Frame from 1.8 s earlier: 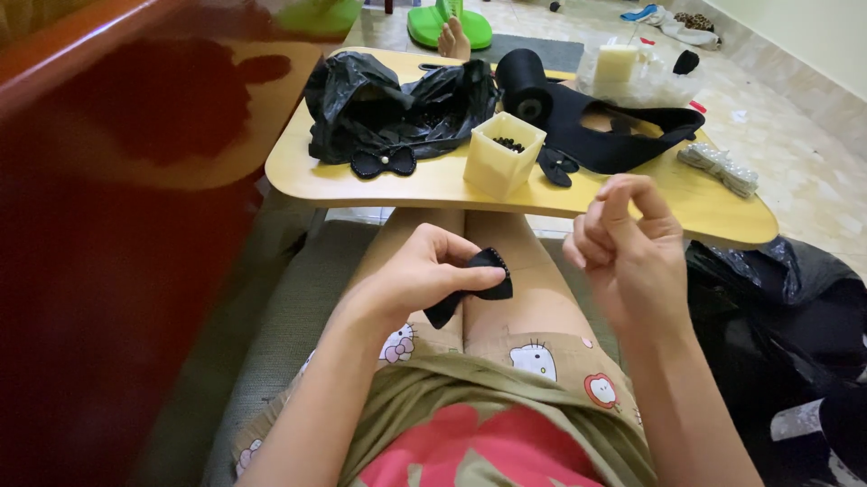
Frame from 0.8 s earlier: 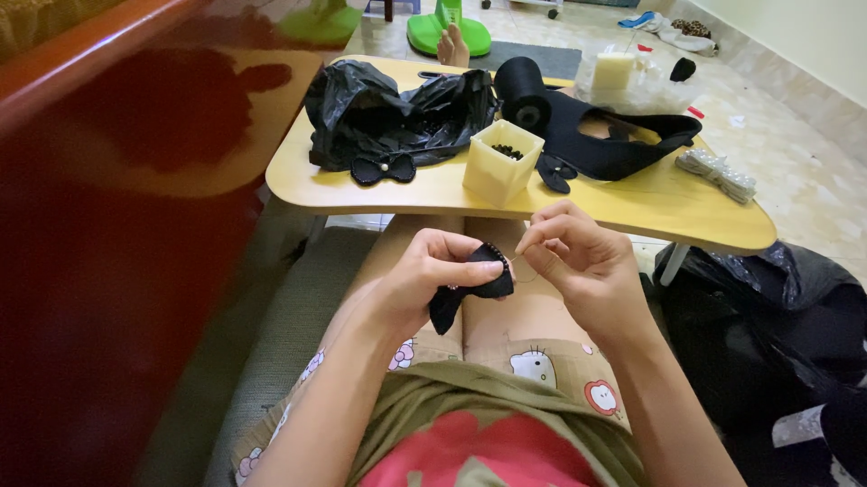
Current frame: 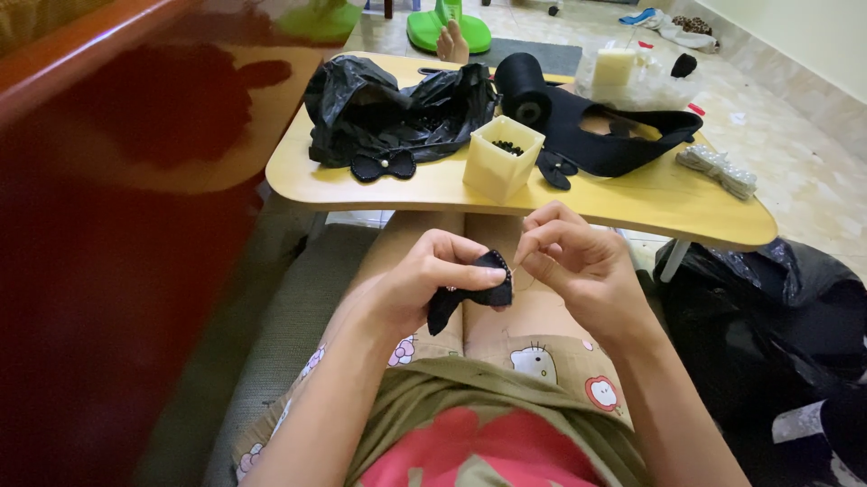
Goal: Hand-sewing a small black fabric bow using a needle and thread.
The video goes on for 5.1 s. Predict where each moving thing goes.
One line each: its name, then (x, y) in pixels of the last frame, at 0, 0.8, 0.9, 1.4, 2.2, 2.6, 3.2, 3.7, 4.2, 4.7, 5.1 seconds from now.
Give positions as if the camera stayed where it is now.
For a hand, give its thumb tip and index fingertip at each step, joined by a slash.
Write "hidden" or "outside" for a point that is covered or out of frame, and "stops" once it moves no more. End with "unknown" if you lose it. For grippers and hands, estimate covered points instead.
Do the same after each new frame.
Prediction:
black fabric bow with rhinestone: (465, 292) (460, 293) (460, 290) (457, 275) (464, 258) (463, 257) (477, 247) (485, 274) (495, 277) (479, 281) (468, 275)
sewing needle with thread: (513, 268) (507, 274) (506, 269) (499, 261) (594, 190) (593, 190) hidden hidden (516, 232) (506, 234) (498, 236)
left hand: (502, 287)/(507, 289) (497, 278)/(505, 289) (497, 272)/(507, 284) (488, 255)/(491, 262) (484, 227)/(482, 218) (473, 212)/(476, 215) (483, 203)/(486, 210) (502, 222)/(497, 224) (513, 252)/(504, 229) (496, 239)/(493, 235) (485, 240)/(484, 238)
right hand: (517, 255)/(518, 260) (508, 261)/(505, 264) (506, 257)/(504, 261) (479, 290)/(489, 240) (606, 194)/(585, 200) (599, 194)/(574, 201) (531, 200)/(518, 201) (516, 232)/(515, 238) (523, 228)/(520, 239) (516, 231)/(514, 252) (510, 237)/(511, 262)

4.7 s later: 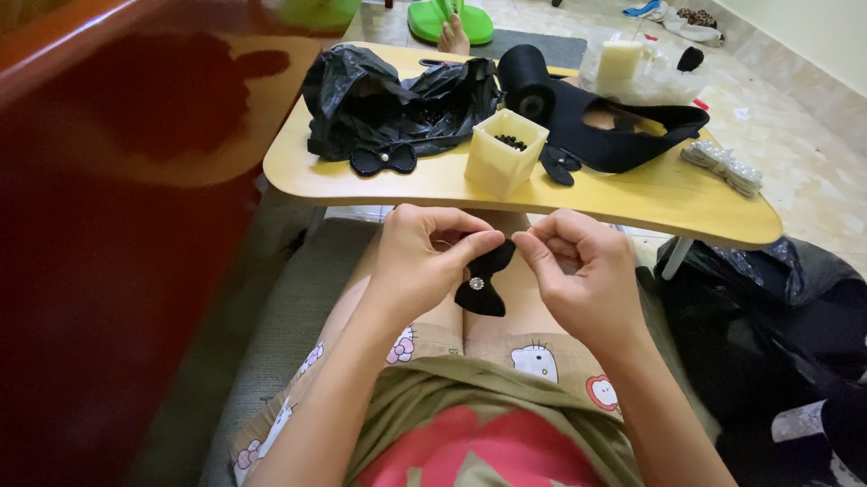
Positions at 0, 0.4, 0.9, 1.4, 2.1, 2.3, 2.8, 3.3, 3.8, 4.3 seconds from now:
black fabric bow with rhinestone: (480, 279) (469, 273) (475, 264) (487, 286) (511, 284) (485, 263) (483, 252) (484, 254) (484, 245) (489, 247)
sewing needle with thread: (508, 232) (500, 233) (476, 244) (454, 254) (474, 238) (479, 233) (495, 220) stops
left hand: (497, 236)/(494, 232) (486, 238)/(485, 235) (498, 256)/(489, 258) (505, 249)/(507, 245) (514, 242)/(515, 238) (489, 224)/(490, 224) (482, 212)/(483, 215) (487, 213)/(486, 218) (486, 213)/(485, 218) (496, 222)/(493, 225)
right hand: (518, 229)/(516, 249) (512, 235)/(512, 260) (507, 243)/(515, 281) (531, 211)/(528, 248) (536, 203)/(532, 237) (548, 202)/(530, 208) (501, 229)/(488, 235) (504, 230)/(486, 234) (502, 227)/(486, 234) (506, 221)/(516, 213)

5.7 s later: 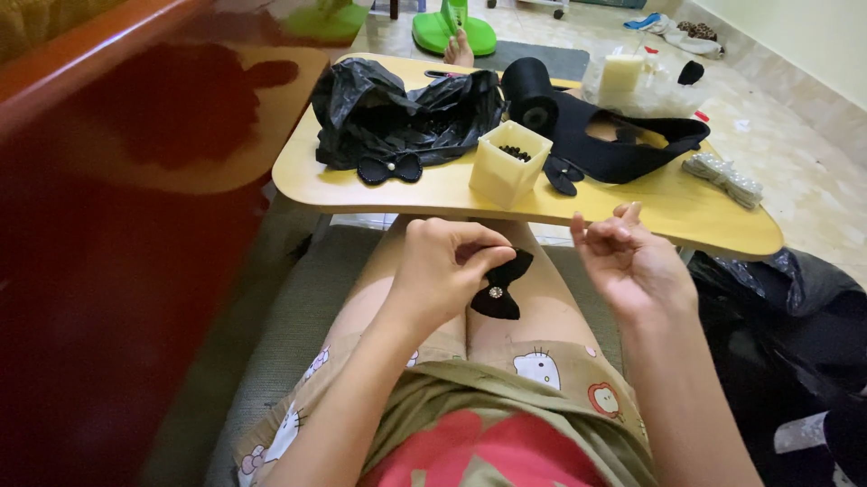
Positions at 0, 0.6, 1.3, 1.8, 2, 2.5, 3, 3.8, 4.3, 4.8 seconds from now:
black fabric bow with rhinestone: (497, 288) (514, 271) (456, 200) (457, 203) (457, 200) stops
sewing needle with thread: hidden (573, 219) (576, 203) (538, 220) (524, 226) (503, 230) stops
left hand: (510, 253)/(511, 249) (487, 205)/(494, 210) (481, 223)/(466, 242) (476, 219)/(474, 227) (477, 215)/(476, 226) (482, 207)/(486, 216) stops
right hand: (631, 206)/(621, 208) (532, 234)/(524, 236) (579, 210)/(569, 213) (563, 214)/(553, 209) (531, 227)/(527, 228) (511, 235)/(512, 237) stops

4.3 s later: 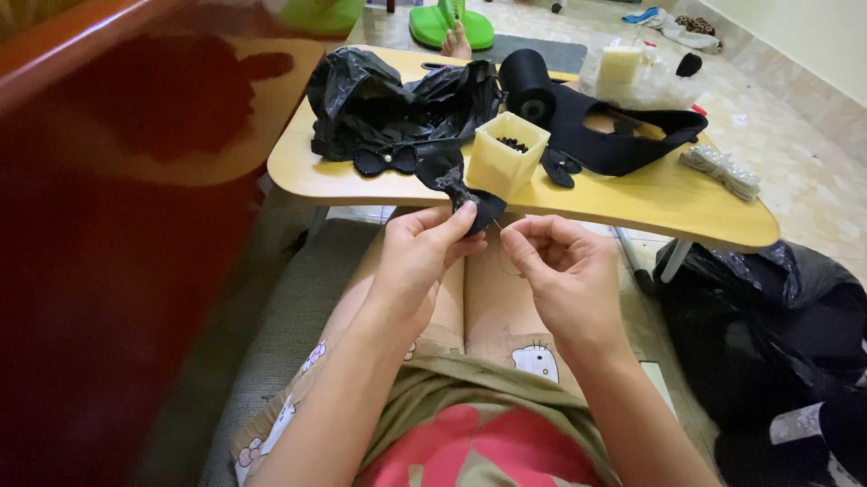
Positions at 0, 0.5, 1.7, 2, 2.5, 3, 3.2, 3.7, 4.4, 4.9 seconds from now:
black fabric bow with rhinestone: (458, 191) (457, 191) (459, 191) (460, 192) (486, 200) (490, 201) (471, 190) (459, 179) (475, 188) (475, 198)
sewing needle with thread: (497, 225) (496, 224) (497, 224) (499, 223) (510, 215) (555, 192) (544, 205) (506, 220) (523, 225) (521, 225)
left hand: (479, 201)/(483, 209) (476, 203)/(482, 212) (478, 203)/(482, 209) (478, 203)/(483, 207) (507, 222)/(506, 230) (501, 230)/(495, 234) (486, 213)/(485, 220) (475, 204)/(477, 210) (483, 211)/(488, 219) (494, 219)/(494, 228)
right hand: (504, 230)/(504, 233) (504, 231)/(503, 231) (504, 229)/(505, 231) (504, 228)/(505, 230) (500, 223)/(523, 217) (560, 185)/(556, 190) (547, 202)/(548, 206) (503, 233)/(499, 232) (525, 221)/(516, 217) (616, 187)/(608, 193)

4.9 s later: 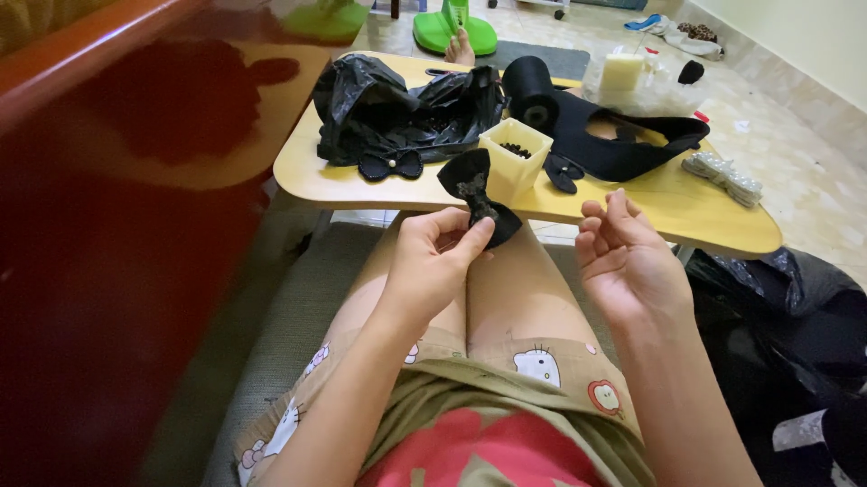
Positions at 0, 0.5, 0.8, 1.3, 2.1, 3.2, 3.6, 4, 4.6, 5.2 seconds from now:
black fabric bow with rhinestone: (478, 202) (480, 204) (469, 197) (469, 194) (466, 195) (465, 193) (465, 193) (466, 194) (475, 196) (503, 213)
sewing needle with thread: (524, 228) (521, 228) (520, 228) (504, 235) (501, 234) (501, 233) (501, 232) (502, 229) (507, 221) (520, 228)
left hand: (497, 223)/(496, 231) (493, 226)/(493, 237) (486, 210)/(492, 224) (482, 208)/(490, 221) (482, 207)/(490, 220) (481, 208)/(489, 221) (481, 208)/(489, 219) (486, 206)/(495, 216) (488, 218)/(488, 230) (503, 232)/(494, 243)
right hand: (617, 191)/(610, 197) (627, 190)/(623, 194) (526, 237)/(517, 239) (509, 250)/(499, 249) (507, 249)/(497, 248) (505, 247)/(495, 245) (505, 248)/(495, 247) (502, 244)/(494, 244) (511, 229)/(522, 232) (521, 241)/(517, 238)

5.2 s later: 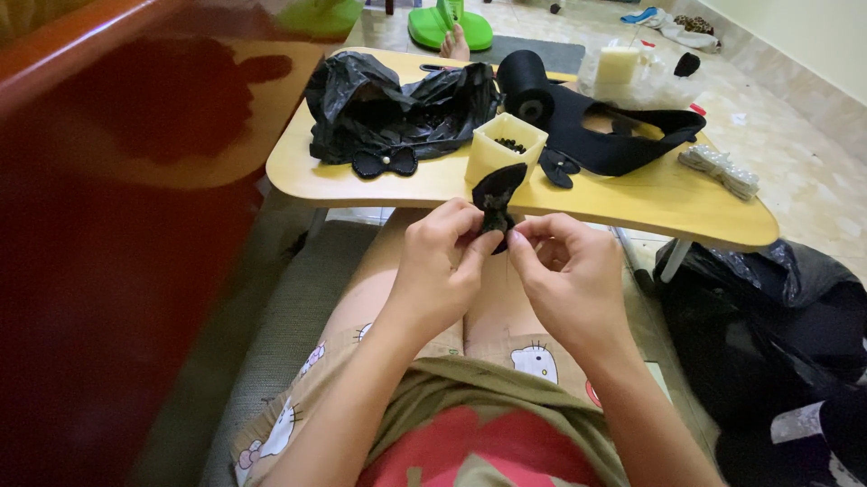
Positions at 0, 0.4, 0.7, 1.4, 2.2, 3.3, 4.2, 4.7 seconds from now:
black fabric bow with rhinestone: (496, 211) (488, 208) (462, 191) (455, 185) (477, 197) (478, 207) (518, 300) (484, 307)
sewing needle with thread: (513, 226) (570, 196) (528, 218) (493, 228) (520, 218) (624, 192) (569, 189) hidden
left hand: (496, 230)/(487, 241) (496, 230)/(487, 241) (472, 216)/(472, 229) (466, 207)/(471, 216) (484, 222)/(489, 232) (490, 227)/(489, 240) (544, 260)/(547, 229) (532, 256)/(538, 266)
right hand: (514, 239)/(510, 235) (572, 198)/(561, 199) (536, 213)/(531, 216) (501, 240)/(492, 240) (523, 226)/(514, 229) (618, 192)/(610, 198) (579, 188)/(570, 191) (576, 189)/(572, 199)

